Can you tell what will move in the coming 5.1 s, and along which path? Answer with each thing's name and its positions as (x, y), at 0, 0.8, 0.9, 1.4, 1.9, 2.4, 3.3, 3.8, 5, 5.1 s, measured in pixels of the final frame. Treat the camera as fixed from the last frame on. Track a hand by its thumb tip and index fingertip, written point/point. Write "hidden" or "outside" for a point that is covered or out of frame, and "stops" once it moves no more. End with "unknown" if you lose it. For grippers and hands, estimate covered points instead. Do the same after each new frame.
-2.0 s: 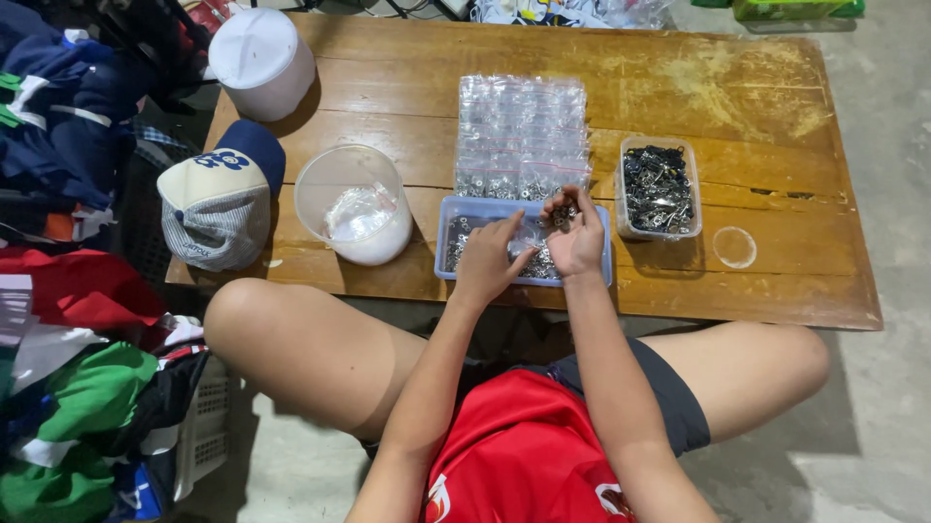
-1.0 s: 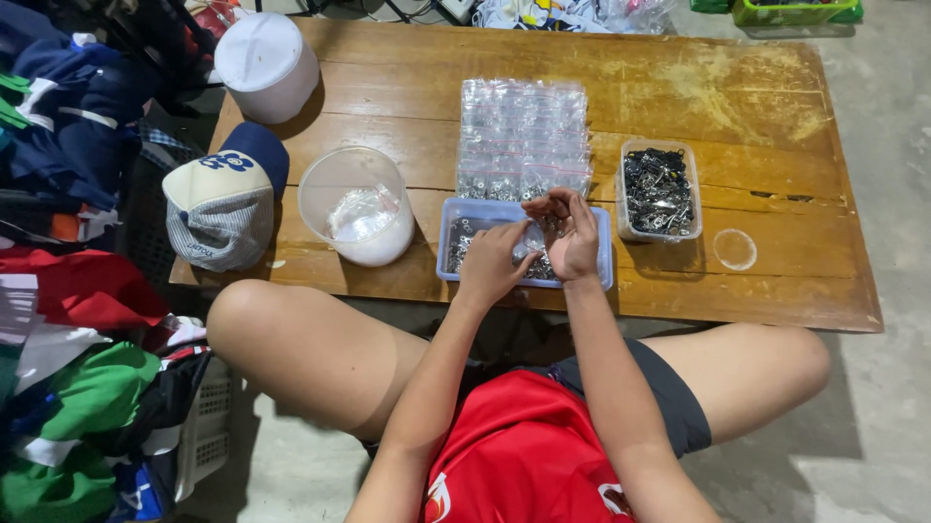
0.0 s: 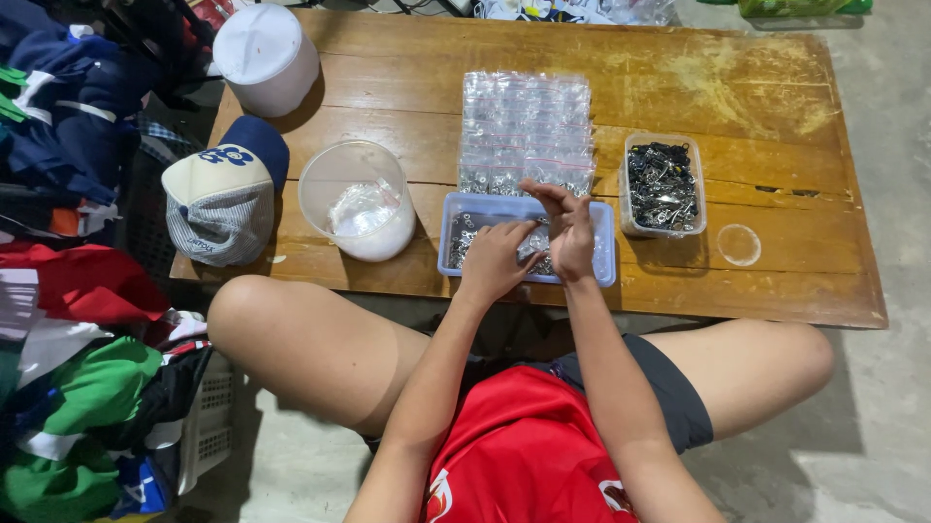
small clear zip bag of metal fasteners: (534, 243) (496, 226) (496, 222) (506, 210) (503, 214) (478, 210) (446, 215) (440, 217) (460, 208) (469, 211)
left hand: (542, 255)/(538, 223) (519, 219)/(499, 193) (520, 219)/(493, 185) (519, 211)/(510, 215) (524, 217)/(511, 202) (499, 206)/(488, 200) (411, 198)/(442, 169) (405, 197)/(439, 174) (470, 199)/(462, 177) (493, 207)/(474, 177)
right hand: (596, 197)/(536, 184) (493, 239)/(494, 222) (501, 235)/(499, 209) (504, 227)/(511, 198) (512, 219)/(515, 208) (505, 221)/(505, 207) (532, 235)/(530, 220) (512, 256)/(518, 246) (504, 243)/(495, 233) (516, 235)/(510, 230)

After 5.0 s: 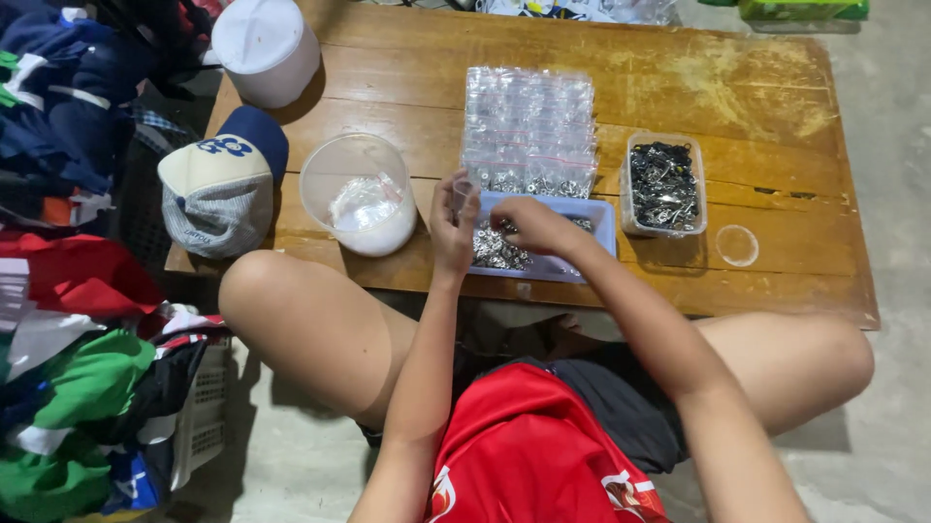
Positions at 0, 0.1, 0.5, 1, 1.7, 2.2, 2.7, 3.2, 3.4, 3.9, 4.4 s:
small clear zip bag of metal fasteners: (464, 202) (473, 205) (508, 225) (527, 231) (537, 234) (538, 232) (529, 228) (540, 228) (529, 228) (493, 212) (492, 216)
left hand: (475, 193)/(466, 170) (498, 201)/(479, 171) (538, 229)/(513, 199) (550, 240)/(531, 204) (552, 248)/(539, 210) (547, 248)/(537, 210) (551, 237)/(532, 214) (558, 245)/(541, 219) (538, 224)/(531, 224) (491, 218)/(488, 202) (471, 200)/(504, 181)
right hand: (505, 237)/(497, 228) (519, 229)/(512, 225) (573, 234)/(560, 227) (579, 223)/(565, 217) (557, 224)/(543, 217) (553, 221)/(540, 216) (564, 221)/(550, 194) (535, 245)/(533, 235) (534, 257)/(533, 237) (525, 261)/(513, 231) (538, 242)/(535, 240)

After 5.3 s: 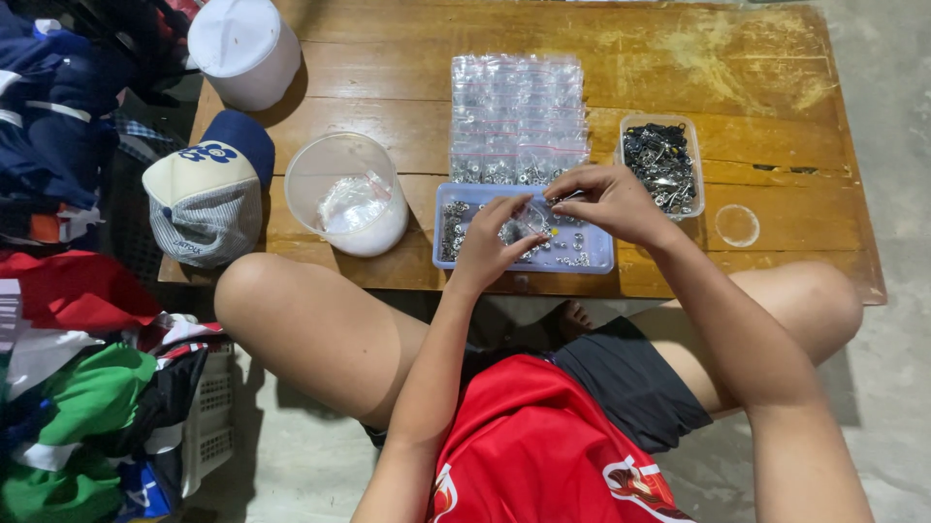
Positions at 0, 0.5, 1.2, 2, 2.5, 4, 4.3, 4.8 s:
small clear zip bag of metal fasteners: (527, 219) (528, 224) (522, 230) (526, 215) (531, 222) (529, 217) (525, 220) (503, 215)
left hand: (546, 239)/(533, 194) (548, 242)/(536, 197) (548, 234)/(520, 218) (528, 227)/(521, 216) (525, 222)/(525, 219) (529, 235)/(525, 220) (529, 229)/(519, 219) (513, 222)/(500, 216)
right hand: (554, 209)/(546, 193) (549, 215)/(537, 200) (535, 264)/(523, 222) (526, 243)/(523, 207) (540, 218)/(538, 211) (542, 211)/(538, 204) (536, 248)/(532, 231) (532, 240)/(531, 232)

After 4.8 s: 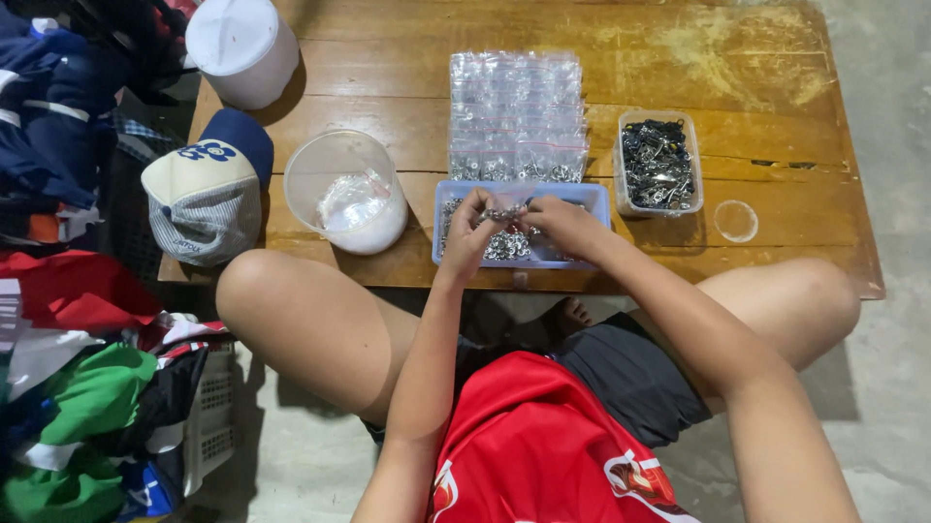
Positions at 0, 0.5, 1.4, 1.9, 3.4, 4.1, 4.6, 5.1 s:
small clear zip bag of metal fasteners: (502, 211) (494, 207) (519, 213) (529, 219) (533, 220) (511, 184) (500, 150) hidden
left hand: (513, 217)/(499, 212) (482, 192)/(507, 179) (539, 224)/(525, 187) (545, 233)/(532, 195) (543, 237)/(537, 226) (498, 197)/(496, 183) (454, 188)/(444, 176) (458, 189)/(450, 179)
right hand: (532, 236)/(530, 229) (542, 228)/(539, 227) (570, 192)/(567, 180) (555, 204)/(540, 201) (554, 208)/(551, 203) (526, 168)/(521, 162) (504, 145)/(501, 140) (508, 140)/(505, 123)

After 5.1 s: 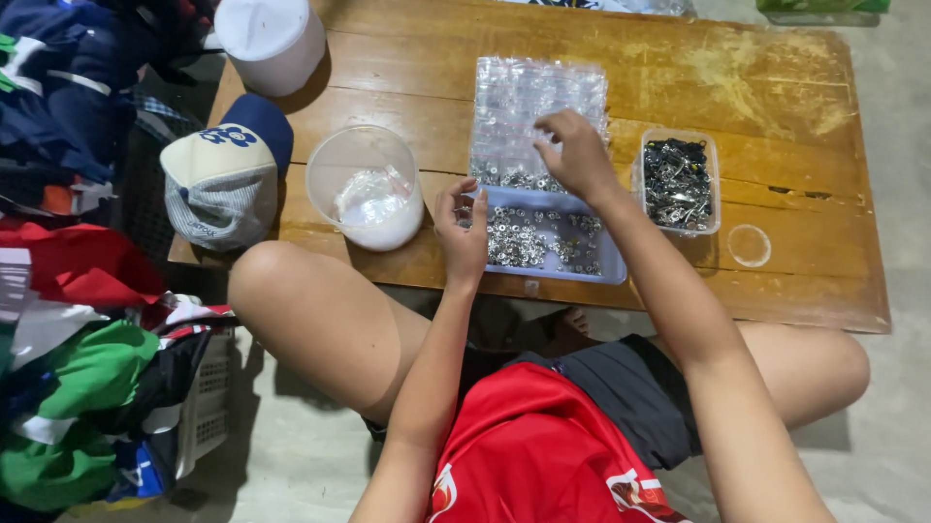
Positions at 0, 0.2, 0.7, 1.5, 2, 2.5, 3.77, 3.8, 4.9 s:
small empty clear zip bag: hidden hidden hidden hidden hidden (383, 146) (540, 234) stops
left hand: (482, 192)/(474, 181) (487, 194)/(479, 181) (486, 194)/(481, 182) (383, 175)/(377, 171) (379, 191)/(371, 163) (372, 137)/(374, 128) (547, 252)/(554, 203) (549, 252)/(553, 203) (555, 246)/(552, 200)
right hand: (532, 145)/(531, 128) (510, 187)/(516, 189) (500, 194)/(509, 188) (602, 207)/(600, 201) (575, 229)/(577, 226) (577, 230)/(580, 226) (553, 226)/(551, 223) stops

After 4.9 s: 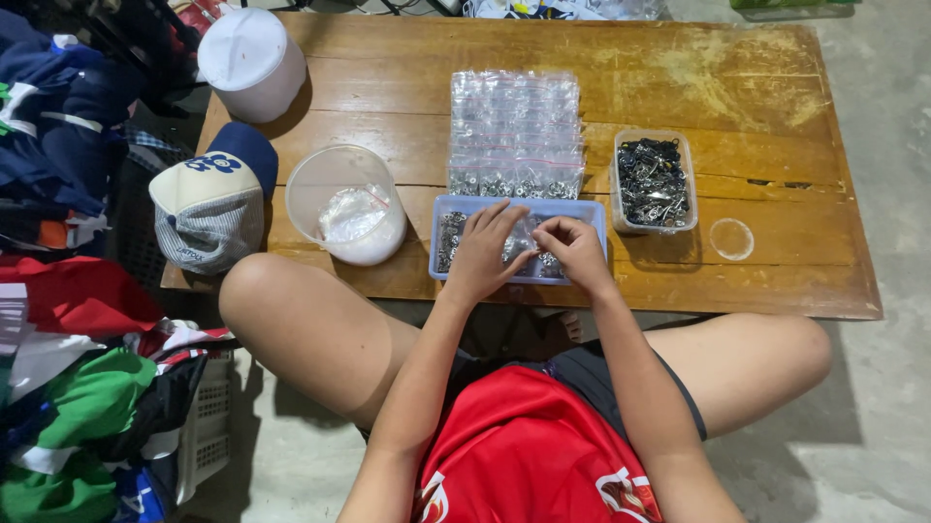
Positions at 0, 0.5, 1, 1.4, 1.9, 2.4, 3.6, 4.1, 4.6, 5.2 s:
left hand: (534, 253)/(528, 208) (541, 252)/(524, 212) (530, 238)/(517, 239) (532, 237)/(518, 239) (521, 240)/(510, 248) (521, 252)/(508, 258) (536, 251)/(521, 208) (528, 252)/(526, 221) (528, 257)/(526, 216) (527, 252)/(519, 250)
right hand: (535, 232)/(535, 232) (540, 230)/(541, 228) (528, 244)/(526, 239) (528, 243)/(526, 238) (531, 237)/(530, 235) (529, 241)/(536, 237) (535, 235)/(526, 233) (527, 249)/(519, 246) (527, 247)/(519, 235) (521, 255)/(518, 253)

